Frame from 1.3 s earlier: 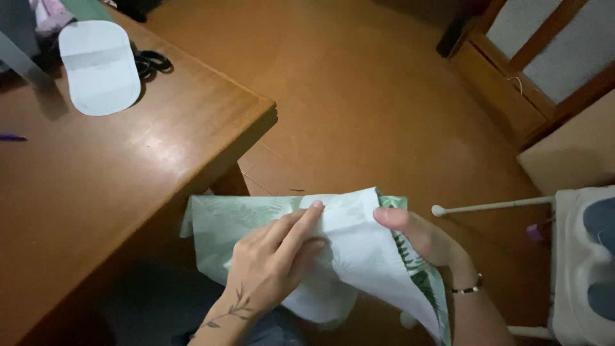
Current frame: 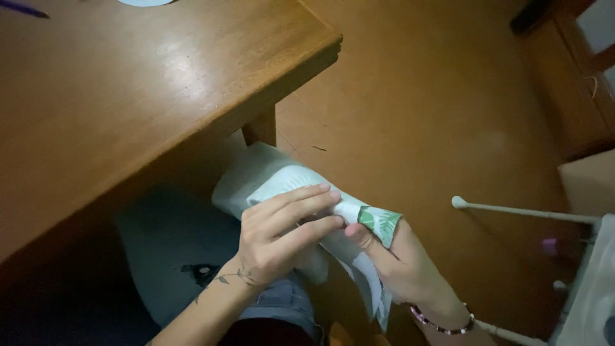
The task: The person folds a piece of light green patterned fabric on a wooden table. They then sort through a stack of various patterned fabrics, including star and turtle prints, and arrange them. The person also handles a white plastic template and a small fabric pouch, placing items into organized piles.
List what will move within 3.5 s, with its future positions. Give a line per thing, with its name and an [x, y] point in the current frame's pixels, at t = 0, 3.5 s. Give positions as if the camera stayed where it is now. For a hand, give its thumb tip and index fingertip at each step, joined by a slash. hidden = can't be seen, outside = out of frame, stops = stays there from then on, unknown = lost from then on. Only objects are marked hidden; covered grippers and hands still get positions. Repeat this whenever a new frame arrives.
light green leaf-print fabric: [303, 207] [249, 82]

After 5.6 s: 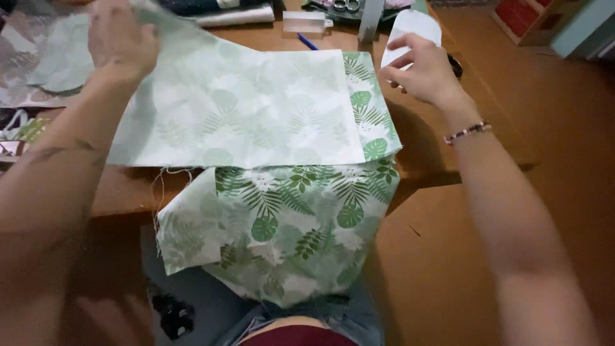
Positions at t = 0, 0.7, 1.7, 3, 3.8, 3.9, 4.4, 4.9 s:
light green leaf-print fabric: [269, 154] [280, 127] [267, 152] [246, 154] [269, 149] [264, 151] [293, 113] [261, 111]
left hand: [148, 20]/[128, 6] [383, 183]/[387, 113] [181, 231]/[189, 209] [148, 190]/[167, 177] [237, 244]/[224, 233] [240, 242]/[210, 265] [188, 114]/[226, 103] [250, 190]/[243, 160]
right hand: [386, 73]/[388, 52] [390, 122]/[391, 106] [385, 213]/[383, 200] [236, 111]/[221, 97] [393, 219]/[391, 204] [393, 221]/[385, 212] [433, 145]/[400, 133] [316, 190]/[318, 148]

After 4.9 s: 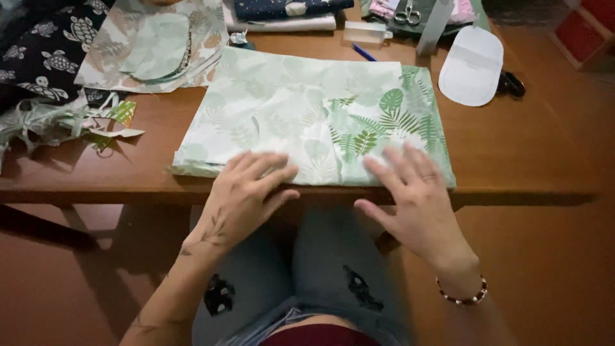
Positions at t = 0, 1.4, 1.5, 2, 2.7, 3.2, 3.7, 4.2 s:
light green leaf-print fabric: [317, 120] [314, 121] [314, 122] [309, 148] [313, 151] [385, 157] [381, 157] [379, 152]
left hand: [297, 192]/[295, 164] [212, 155]/[147, 131] [200, 154]/[146, 132] [261, 244]/[225, 218] [274, 182]/[261, 157] [349, 220]/[380, 176] [381, 255]/[381, 191] [368, 190]/[374, 179]
right hand: [359, 200]/[367, 161] [321, 203]/[326, 165] [309, 196]/[314, 162] [315, 205]/[303, 172] [384, 230]/[380, 189] [426, 232]/[452, 205] [498, 227]/[479, 204] [460, 228]/[455, 244]

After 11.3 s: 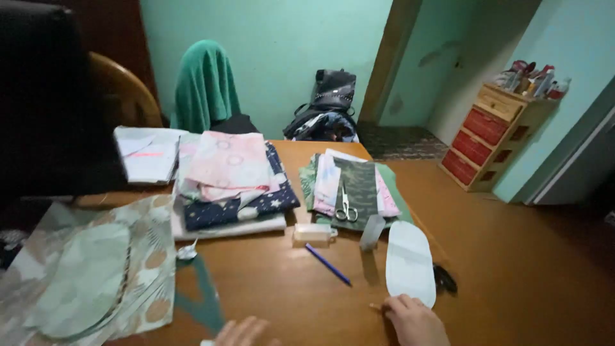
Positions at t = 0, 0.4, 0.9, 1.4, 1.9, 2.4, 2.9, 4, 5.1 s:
pale green oval fabric cutouts: [83, 279] [83, 279] [85, 282] [84, 283] [100, 282] [101, 270] [100, 261] stops
pink circle-print fabric: [231, 161] [231, 161] [231, 161] [231, 161] [231, 161] [231, 161] [231, 161] [224, 155] [218, 135]
navy star-print fabric: [245, 204] [245, 204] [245, 204] [245, 204] [245, 204] [245, 204] [245, 204] [253, 190] [214, 177]
left hand: [274, 334]/[264, 323] outside [94, 271]/[69, 270] [63, 286]/[66, 294] [99, 281]/[71, 286] [102, 288]/[87, 284] [83, 320]/[61, 308] [221, 174]/[226, 190] [190, 174]/[200, 186]
right hand: [387, 315]/[388, 311] outside outside [116, 257]/[135, 255] [123, 282]/[124, 270] [121, 281]/[124, 282] [263, 164]/[274, 167] [278, 193]/[295, 199] [273, 183]/[278, 187]

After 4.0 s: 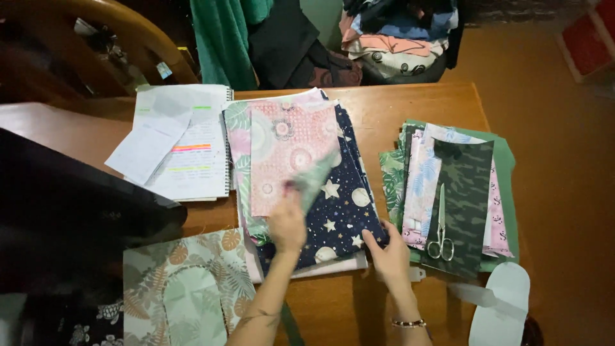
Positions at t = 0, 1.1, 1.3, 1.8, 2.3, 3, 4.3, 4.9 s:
pink circle-print fabric: [291, 154] [279, 121] [277, 118] [279, 117] [280, 115] [288, 133] [279, 127] [285, 127]
navy star-print fabric: [332, 211] [280, 177] [276, 176] [276, 174] [275, 178] [293, 191] [257, 182] [261, 183]
black-and-white cow-print fabric: hidden [335, 193] [335, 191] [336, 176] [337, 184] [344, 202] [292, 173] [300, 171]
sage green fern-print fabric: hidden hidden hidden hidden hidden [348, 249] [348, 249] [328, 186]
left hand: [293, 195]/[300, 216] [259, 208]/[269, 204] [253, 210]/[275, 208] [251, 208]/[274, 208] [251, 210]/[273, 207] [301, 215]/[291, 224] [288, 220]/[274, 209] [297, 215]/[283, 205]
right hand: [365, 231]/[380, 221] [358, 214]/[361, 207] [327, 205]/[326, 208] [324, 198]/[335, 185] [329, 204]/[354, 191] [364, 243]/[378, 226] [348, 255]/[355, 234] [314, 209]/[325, 215]

